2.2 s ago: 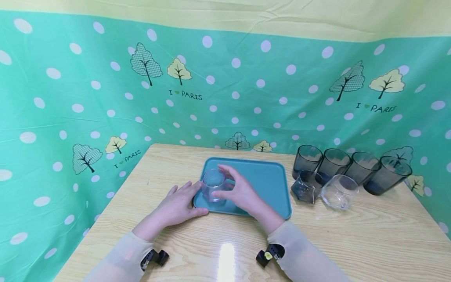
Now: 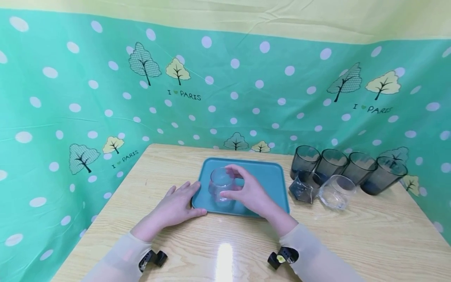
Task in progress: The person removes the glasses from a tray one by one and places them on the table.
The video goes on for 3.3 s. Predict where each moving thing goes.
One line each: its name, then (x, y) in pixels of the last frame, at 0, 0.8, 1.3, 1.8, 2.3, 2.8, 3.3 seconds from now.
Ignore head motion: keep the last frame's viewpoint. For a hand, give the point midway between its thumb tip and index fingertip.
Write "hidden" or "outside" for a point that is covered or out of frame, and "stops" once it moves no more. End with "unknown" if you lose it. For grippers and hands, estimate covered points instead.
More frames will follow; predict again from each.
pale pink faceted glass: (223, 186) (276, 191) (319, 204) (353, 212) (374, 208) (374, 205) (368, 199)
right hand: (220, 181) (279, 186) (322, 199) (356, 207) (378, 205) (379, 200) (375, 194)

